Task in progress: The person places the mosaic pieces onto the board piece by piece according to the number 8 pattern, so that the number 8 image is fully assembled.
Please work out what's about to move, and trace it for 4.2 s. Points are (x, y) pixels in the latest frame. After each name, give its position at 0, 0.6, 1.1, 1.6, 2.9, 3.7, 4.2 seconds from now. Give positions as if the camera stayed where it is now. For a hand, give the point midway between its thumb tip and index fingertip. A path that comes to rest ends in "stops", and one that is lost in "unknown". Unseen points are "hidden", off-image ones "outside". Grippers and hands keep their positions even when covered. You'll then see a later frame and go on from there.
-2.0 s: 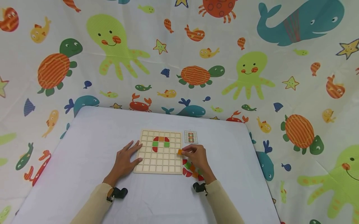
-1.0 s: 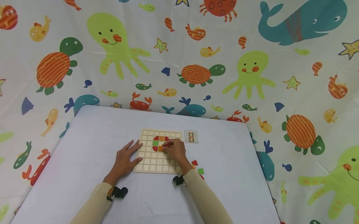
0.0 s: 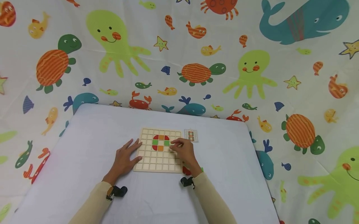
red quarter-circle tile: (184, 161) (184, 161) (184, 161) (185, 160) (173, 150) (166, 148) (166, 148)
right hand: (167, 145) (182, 155) (181, 160) (180, 161) (170, 150) (163, 146) (163, 147)

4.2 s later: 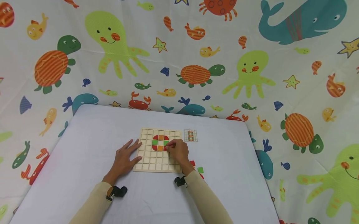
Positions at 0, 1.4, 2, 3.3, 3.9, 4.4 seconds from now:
red quarter-circle tile: (192, 163) (192, 163) (192, 163) (187, 155) (173, 153) (158, 153)
right hand: (163, 147) (190, 157) (190, 163) (183, 156) (169, 152) (155, 153)

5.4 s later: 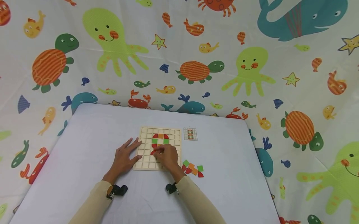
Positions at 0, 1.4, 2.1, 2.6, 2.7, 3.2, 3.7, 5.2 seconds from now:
orange square tile: (191, 166) (191, 166) (191, 166) (192, 167) (191, 166) (181, 159) (167, 154) (160, 153)
right hand: (150, 152) (184, 155) (188, 168) (188, 166) (187, 165) (177, 158) (163, 154) (164, 152)

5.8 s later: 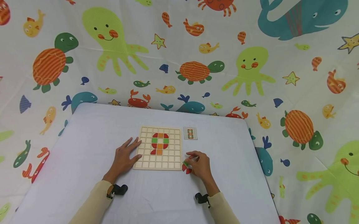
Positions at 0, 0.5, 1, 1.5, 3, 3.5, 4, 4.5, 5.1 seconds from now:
red quarter-circle tile: (188, 171) (188, 171) (190, 171) (192, 167) (170, 155) (166, 152) stops
right hand: (182, 158) (183, 164) (185, 172) (186, 170) (167, 155) (164, 152) (163, 152) (164, 152) (181, 152)

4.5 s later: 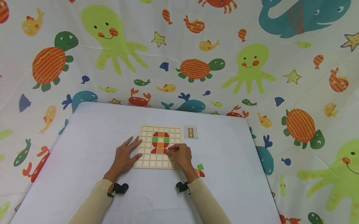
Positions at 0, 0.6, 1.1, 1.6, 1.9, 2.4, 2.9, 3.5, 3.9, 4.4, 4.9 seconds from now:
green square tile: (187, 161) (187, 161) (187, 161) (187, 162) (186, 163) (178, 157) (162, 155) (153, 156) stops
right hand: (164, 151) (181, 151) (184, 160) (184, 163) (185, 162) (178, 156) (161, 154) (152, 156) (152, 156) (163, 154) (188, 158)

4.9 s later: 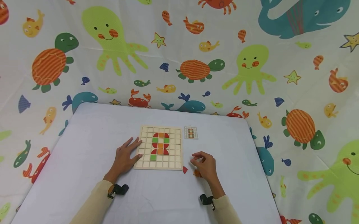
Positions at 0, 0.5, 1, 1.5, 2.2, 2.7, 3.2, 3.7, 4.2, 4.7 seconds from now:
green square tile: (200, 168) (200, 168) (200, 167) (200, 168) (186, 162) (169, 159) (165, 158) stops
right hand: (188, 159) (197, 166) (197, 168) (198, 168) (185, 161) (168, 158) (164, 156) (164, 156) (180, 155) (182, 170)

